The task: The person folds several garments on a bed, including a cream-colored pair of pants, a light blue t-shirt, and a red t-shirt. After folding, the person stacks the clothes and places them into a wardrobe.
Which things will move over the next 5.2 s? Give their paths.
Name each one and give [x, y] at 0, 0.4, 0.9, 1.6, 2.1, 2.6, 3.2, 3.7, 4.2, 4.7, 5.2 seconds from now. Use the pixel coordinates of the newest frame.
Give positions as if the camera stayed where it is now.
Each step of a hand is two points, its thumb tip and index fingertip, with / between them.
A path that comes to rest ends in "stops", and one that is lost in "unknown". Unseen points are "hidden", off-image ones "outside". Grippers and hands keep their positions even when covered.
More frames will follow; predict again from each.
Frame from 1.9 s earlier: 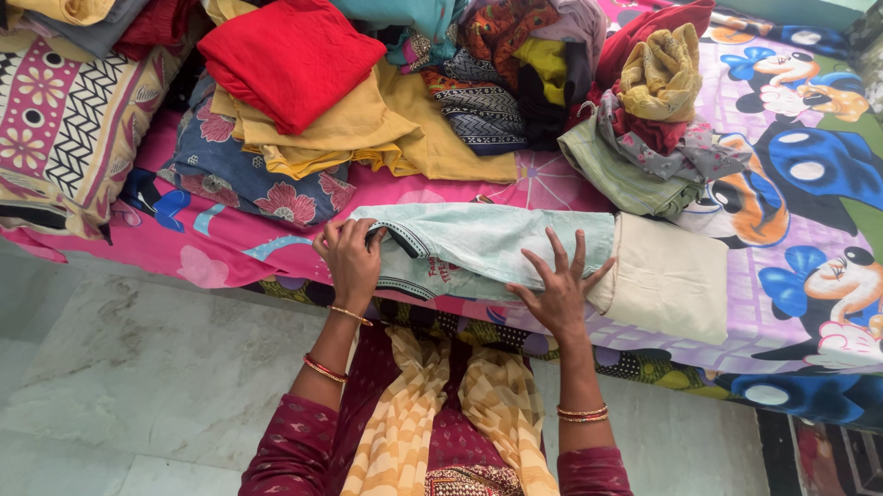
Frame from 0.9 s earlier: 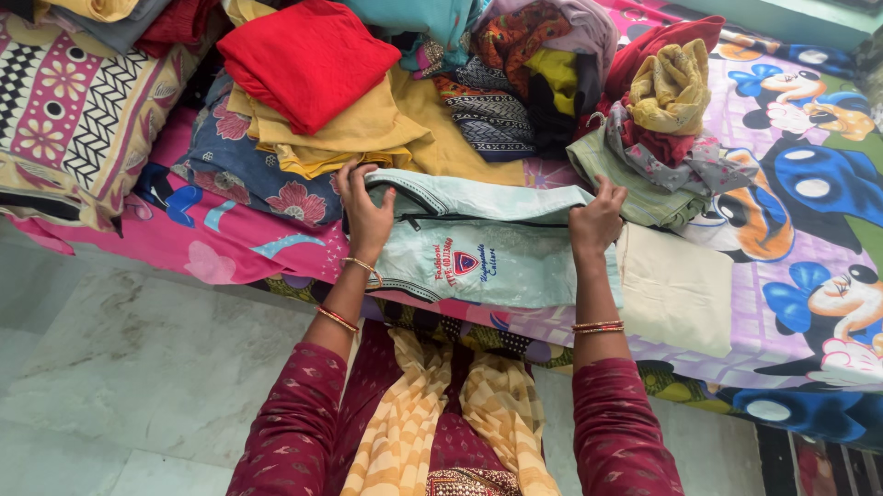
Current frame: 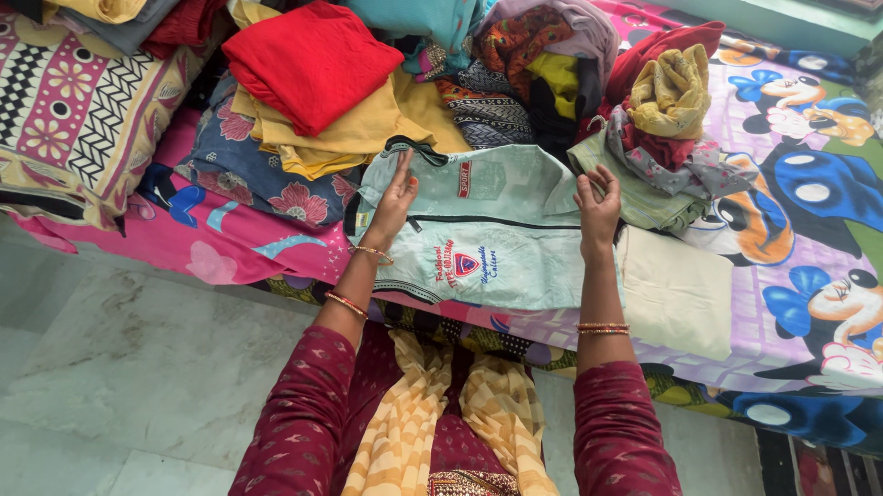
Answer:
light blue sleeveless zip-up shirt: [483, 227] [485, 225] [482, 227] [483, 229] [482, 232] [472, 245] [468, 225] [469, 212] [462, 202] [471, 202] [471, 200]
left hand: [418, 179]/[412, 148] [446, 222]/[446, 196] [441, 288]/[438, 244] [371, 282]/[399, 250] [351, 287]/[388, 263] [342, 303]/[374, 275] [377, 215]/[379, 204] [373, 201]/[373, 186] [371, 195]/[366, 190] [374, 192]/[357, 186] [367, 192]/[352, 176]
right hand: [581, 178]/[597, 166] [539, 223]/[539, 203] [568, 236]/[579, 208] [570, 309]/[560, 274] [581, 305]/[561, 284] [583, 308]/[569, 294] [554, 236]/[548, 228] [558, 195]/[561, 188] [549, 165]/[564, 162] [569, 187]/[600, 168] [579, 221]/[603, 214]

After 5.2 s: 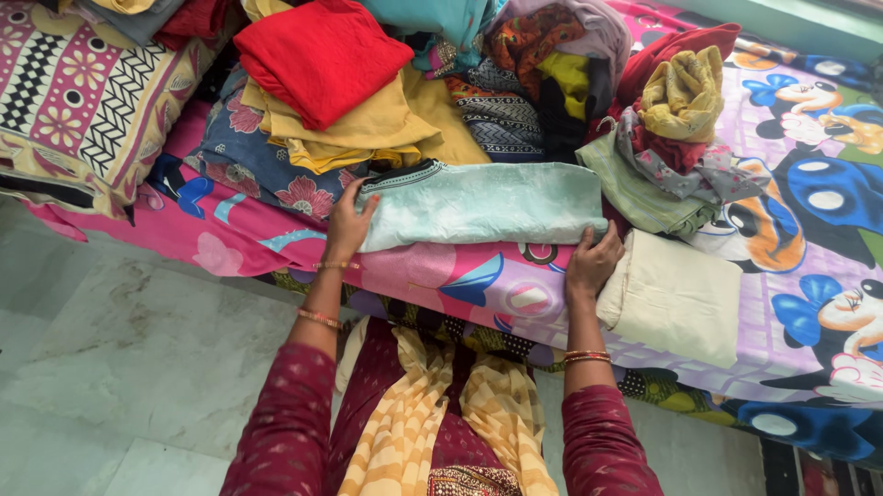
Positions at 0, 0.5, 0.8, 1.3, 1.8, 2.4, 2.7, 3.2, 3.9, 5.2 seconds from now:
light blue sleeveless zip-up shirt: [480, 204] [480, 210] [480, 212] [474, 229] [470, 231] [476, 234] [478, 232] [476, 229] stops
left hand: [377, 193]/[362, 177] [368, 245]/[342, 239] [362, 240]/[346, 241] [349, 256]/[340, 267] [355, 269]/[349, 277] [425, 215]/[429, 198] [426, 198]/[428, 194] [428, 187]/[428, 180] [453, 228]/[446, 200] [456, 232]/[447, 199]
right hand: [589, 227]/[613, 222] [593, 236]/[622, 228] [600, 244]/[622, 231] [602, 249]/[618, 237] [592, 239]/[597, 232] [590, 236]/[604, 228] [589, 237]/[605, 229] [587, 235]/[604, 228] [598, 235]/[617, 227] [592, 216]/[607, 219]

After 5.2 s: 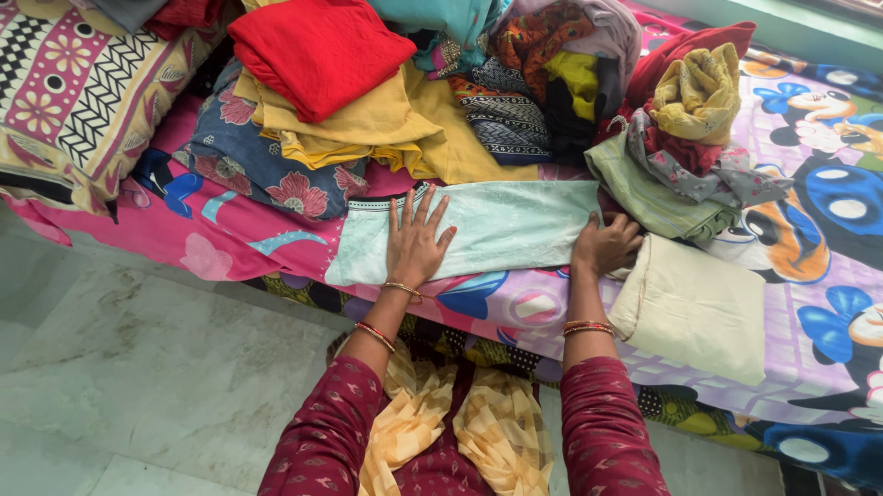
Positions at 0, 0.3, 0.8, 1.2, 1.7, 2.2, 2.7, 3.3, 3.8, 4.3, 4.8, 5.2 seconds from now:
light blue sleeveless zip-up shirt: [469, 229] [467, 227] [474, 228] [470, 230] [472, 231] [471, 236] [474, 247] [476, 278] [487, 291] [517, 256] [521, 246] [524, 243]
left hand: [455, 229]/[446, 195] [454, 229]/[446, 196] [454, 229]/[445, 196] [448, 232]/[439, 201] [353, 263]/[325, 250] [356, 280]/[326, 265] [351, 295]/[339, 282] [402, 298]/[399, 266] [420, 300]/[441, 288] [443, 264]/[441, 259] [471, 242]/[451, 246] [472, 237]/[451, 242]
right hand: [593, 215]/[609, 219] [580, 211]/[591, 201] [524, 249]/[544, 229] [525, 251]/[550, 232] [508, 263]/[520, 234] [405, 294]/[417, 257] [416, 302]/[410, 274] [460, 361]/[440, 325] [483, 368]/[467, 344] [515, 313]/[513, 306] [526, 265]/[532, 282] [526, 271]/[560, 265]

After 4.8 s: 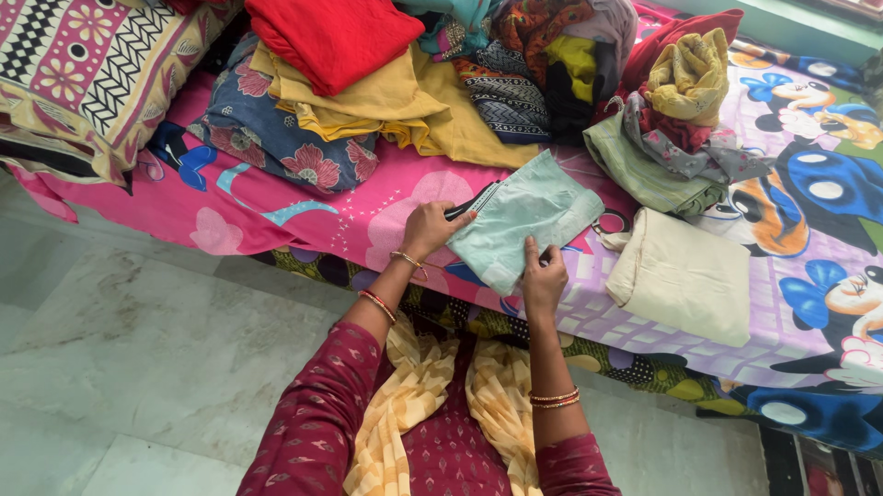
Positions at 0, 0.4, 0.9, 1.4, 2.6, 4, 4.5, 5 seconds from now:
light blue sleeveless zip-up shirt: [524, 220] [527, 218] [523, 218] [520, 221] [524, 224] [503, 246] [509, 246] [515, 246]
left hand: [476, 216]/[456, 222] [477, 212]/[455, 217] [449, 221]/[444, 210] [445, 232]/[441, 224] [444, 238]/[448, 225] [440, 267]/[433, 255] [442, 268]/[435, 254] [445, 266]/[466, 229]
right hand: [529, 238]/[534, 255] [529, 244]/[562, 239] [508, 289]/[527, 280] [498, 292]/[503, 295] [510, 298]/[512, 308] [544, 245]/[566, 234] [540, 299]/[534, 263] [547, 293]/[534, 259]

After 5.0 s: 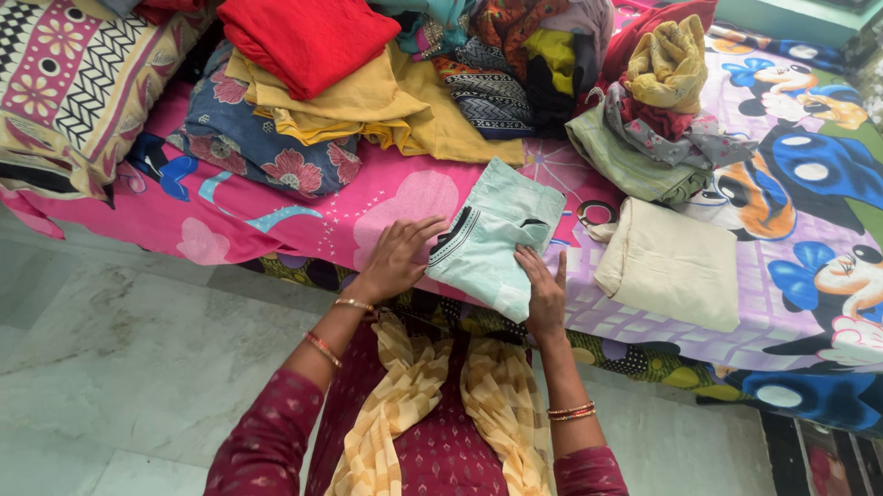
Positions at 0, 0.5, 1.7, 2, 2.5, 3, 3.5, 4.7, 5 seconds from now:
light blue sleeveless zip-up shirt: [497, 238] [502, 238] [512, 206] [509, 210] [506, 207] stops
left hand: [429, 263]/[447, 224] [449, 243]/[473, 232] [478, 202]/[465, 202] [471, 194]/[461, 205] [473, 196]/[460, 205] [459, 180]/[455, 165] [479, 179]/[488, 169] [469, 171]/[475, 164] [467, 173]/[482, 157]
right hand: [533, 284]/[517, 251] [534, 276]/[520, 252] [540, 228]/[549, 239] [537, 231]/[553, 236] [513, 210]/[522, 185] [519, 212]/[531, 188] stops

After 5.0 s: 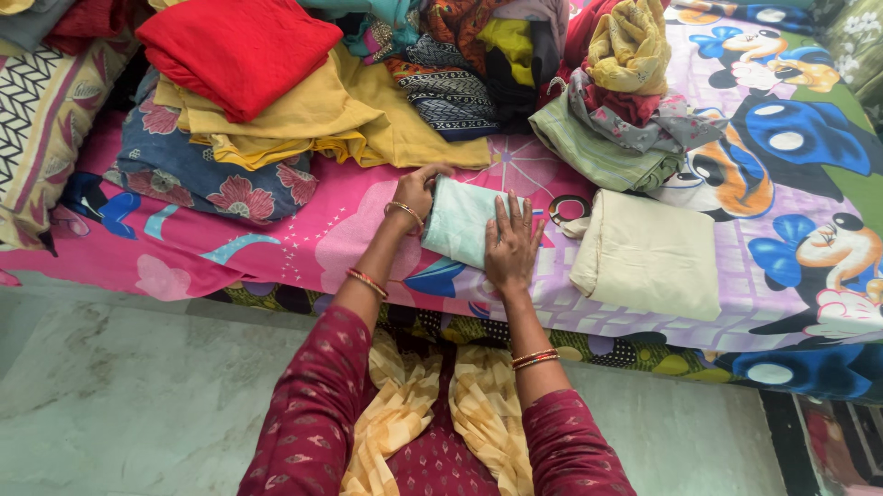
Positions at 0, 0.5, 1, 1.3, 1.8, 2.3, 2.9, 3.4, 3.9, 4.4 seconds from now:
light blue sleeveless zip-up shirt: [469, 223] [474, 223] [478, 228] [479, 228] [487, 235] [620, 225] [656, 250] [653, 250] [660, 256] [660, 256]
left hand: [434, 184]/[448, 165] [486, 226]/[472, 185] [475, 220]/[450, 182] [466, 222]/[448, 186] [458, 217]/[451, 189] [574, 232]/[570, 189] [619, 253]/[619, 211] [605, 255]/[605, 215] [524, 213]/[515, 168] [374, 153]/[355, 114]
right hand: [489, 223]/[498, 198] [493, 222]/[508, 196] [494, 225]/[536, 203] [504, 234]/[533, 217] [514, 237]/[518, 218] [663, 229]/[679, 198] [695, 249]/[716, 228] [689, 249]/[719, 230] [553, 209]/[564, 187] [402, 167]/[403, 149]

